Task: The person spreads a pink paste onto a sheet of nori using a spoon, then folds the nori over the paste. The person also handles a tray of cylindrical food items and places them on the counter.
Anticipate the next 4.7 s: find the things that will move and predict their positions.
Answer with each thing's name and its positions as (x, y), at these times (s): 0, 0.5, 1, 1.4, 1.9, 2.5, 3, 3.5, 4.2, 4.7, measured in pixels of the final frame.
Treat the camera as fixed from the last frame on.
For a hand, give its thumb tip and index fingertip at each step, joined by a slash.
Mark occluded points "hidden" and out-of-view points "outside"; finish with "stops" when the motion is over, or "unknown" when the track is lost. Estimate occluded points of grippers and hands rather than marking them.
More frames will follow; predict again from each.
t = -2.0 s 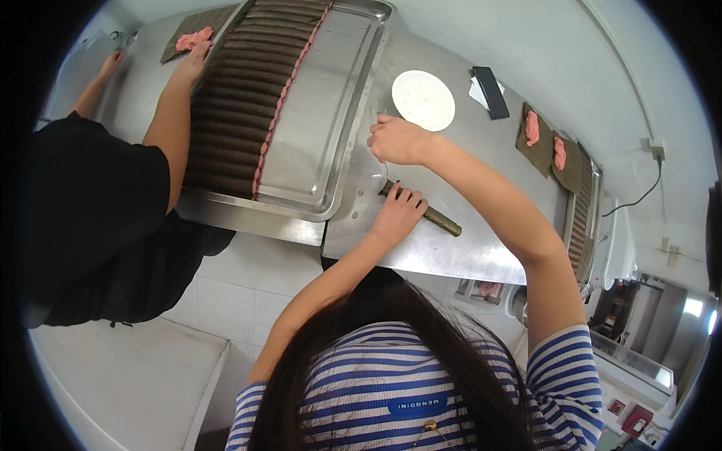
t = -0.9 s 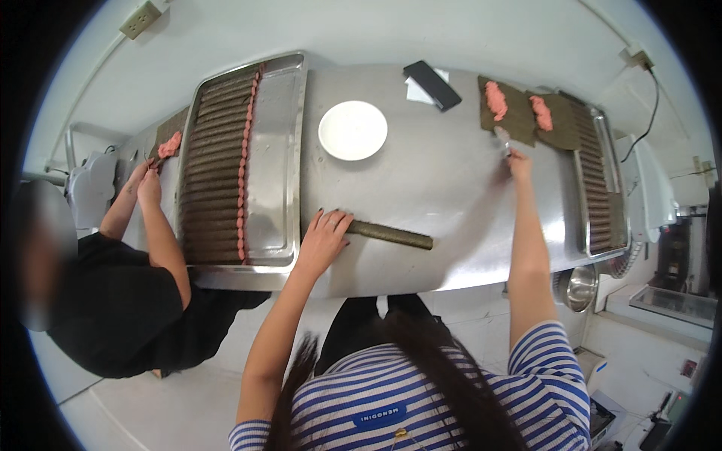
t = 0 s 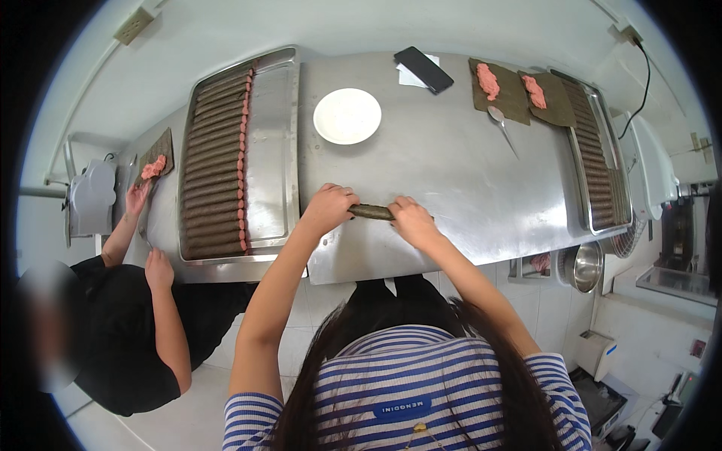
filled nori roll: (375, 212) (381, 214) (389, 215) (389, 214) (388, 214) (385, 240) (387, 255) (394, 254) (374, 258) (557, 183)
left hand: (349, 217)/(354, 205) (352, 213)/(352, 196) (241, 195)/(226, 183) (313, 199)/(299, 167) (368, 222)/(368, 210) (371, 261)/(365, 248) (362, 292)/(345, 288) (381, 290)/(378, 294) (354, 279)/(345, 265) (545, 180)/(547, 169)
right hand: (398, 219)/(394, 213) (389, 223)/(381, 207) (391, 223)/(384, 208) (390, 223)/(384, 206) (395, 225)/(388, 210) (389, 249)/(378, 241) (389, 268)/(385, 267) (391, 279)/(382, 278) (401, 249)/(394, 245) (573, 199)/(570, 194)

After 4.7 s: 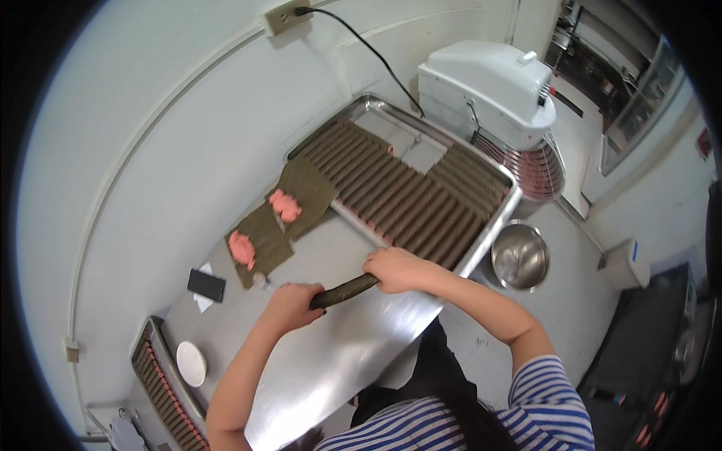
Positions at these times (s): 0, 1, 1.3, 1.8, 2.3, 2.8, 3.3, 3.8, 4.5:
filled nori roll: (344, 291) (368, 138) (368, 140) (365, 137) (369, 136) (370, 135) (369, 134) (368, 136) (368, 129)
left hand: (322, 309)/(321, 292) (347, 132)/(348, 133) (345, 129)/(354, 124) (322, 198)/(317, 180) (351, 290)/(340, 268) (358, 288)/(341, 269) (360, 283)/(343, 267) stops
right hand: (383, 280)/(378, 276) (381, 150)/(380, 145) (376, 150)/(377, 143) (358, 130)/(353, 122) (362, 124)/(355, 124) (372, 118)/(364, 123) (374, 118)/(366, 123) (354, 135)/(354, 121) (362, 198)/(353, 175)

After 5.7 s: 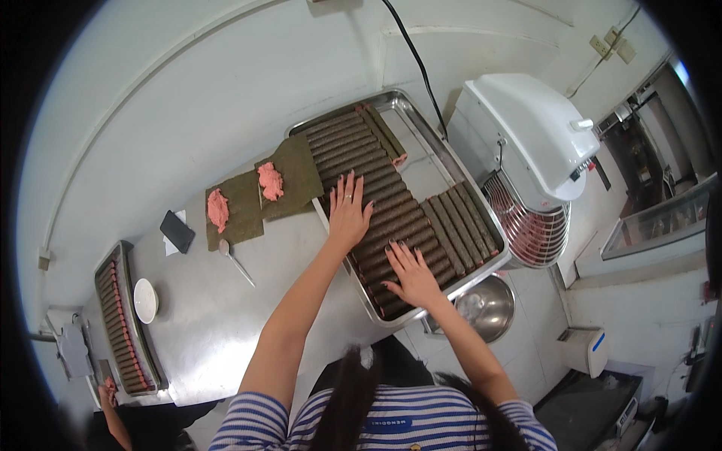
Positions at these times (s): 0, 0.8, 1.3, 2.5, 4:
metal spoon: (235, 260) (235, 260) (235, 260) (308, 328) (181, 344)
nori sheet with pink paste: (233, 210) (233, 210) (233, 210) (233, 233) (200, 348)
left hand: (369, 203)/(358, 177) (362, 158)/(340, 143) (248, 235)/(237, 219) (210, 234)/(217, 227) (183, 354)/(181, 345)
right hand: (385, 284)/(390, 251) (381, 288)/(386, 256) (309, 257)/(298, 244) (334, 338)/(334, 335) (201, 345)/(198, 342)

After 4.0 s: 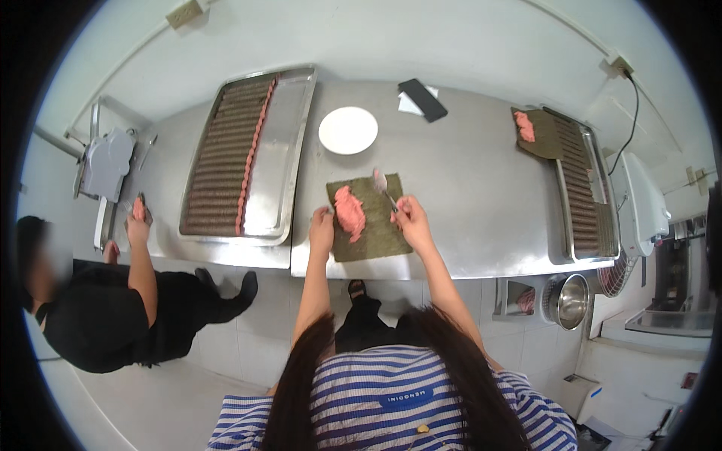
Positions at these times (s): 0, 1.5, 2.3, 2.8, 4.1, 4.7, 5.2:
metal spoon: (388, 195) (355, 237) (357, 198) (353, 184) stops
left hand: (326, 215)/(321, 206) (338, 246)/(333, 229) (333, 211)/(330, 186) (335, 214)/(328, 188) (340, 218)/(323, 191) (340, 215)/(327, 190) (340, 214)/(330, 192)
right hand: (397, 211)/(398, 206) (385, 254)/(376, 240) (392, 201)/(375, 195) (388, 187)/(371, 184) (378, 193)/(369, 186) (382, 193)/(372, 188) (380, 191)/(376, 186)

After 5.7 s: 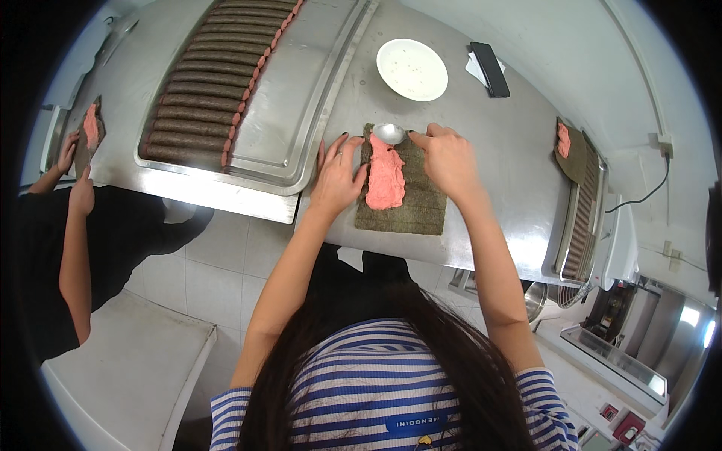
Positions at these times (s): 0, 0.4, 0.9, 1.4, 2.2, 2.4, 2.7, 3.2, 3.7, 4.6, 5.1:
metal spoon: (402, 135) (396, 130) (385, 148) (398, 132) (393, 152) (401, 136) (420, 149) (401, 160) (393, 184) (389, 215) (392, 225)
right hand: (429, 148)/(412, 136) (421, 139)/(408, 130) (404, 173)/(399, 156) (429, 141)/(409, 129) (418, 168)/(408, 154) (422, 157)/(413, 141) (431, 173)/(421, 156) (428, 185)/(417, 167) (416, 197)/(408, 184) (408, 235)/(407, 223) (412, 251)/(407, 227)

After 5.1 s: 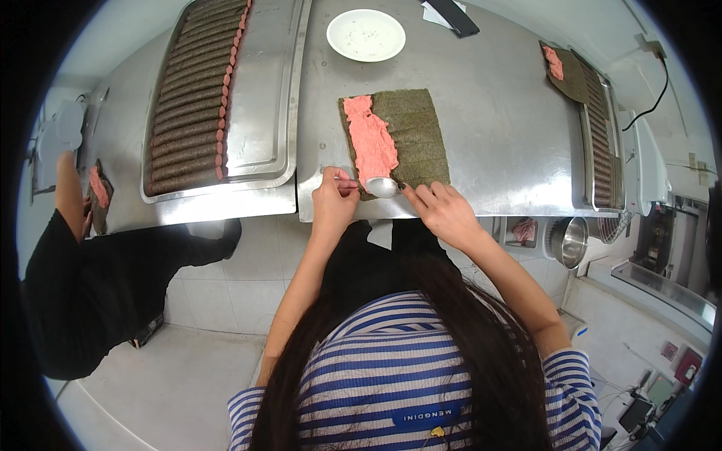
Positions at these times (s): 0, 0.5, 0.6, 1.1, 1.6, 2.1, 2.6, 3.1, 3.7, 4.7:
metal spoon: (395, 188) (410, 152) (404, 158) (402, 182) (412, 181) (390, 191) (405, 188) (403, 143) (401, 165) (381, 121)
left hand: (354, 190)/(344, 178) (353, 189)/(344, 176) (353, 188)/(344, 177) (354, 188)/(345, 178) (354, 189)/(345, 179) (352, 193)/(344, 182) (350, 195)/(345, 184) (350, 194)/(344, 183) (347, 186)/(343, 174) (343, 136)/(338, 115)
right hand: (423, 210)/(410, 186) (443, 174)/(422, 155) (439, 176)/(419, 159) (431, 198)/(417, 182) (442, 202)/(430, 184) (415, 211)/(406, 192) (429, 204)/(422, 190) (439, 152)/(418, 140) (435, 169)/(415, 163) (414, 128)/(394, 120)

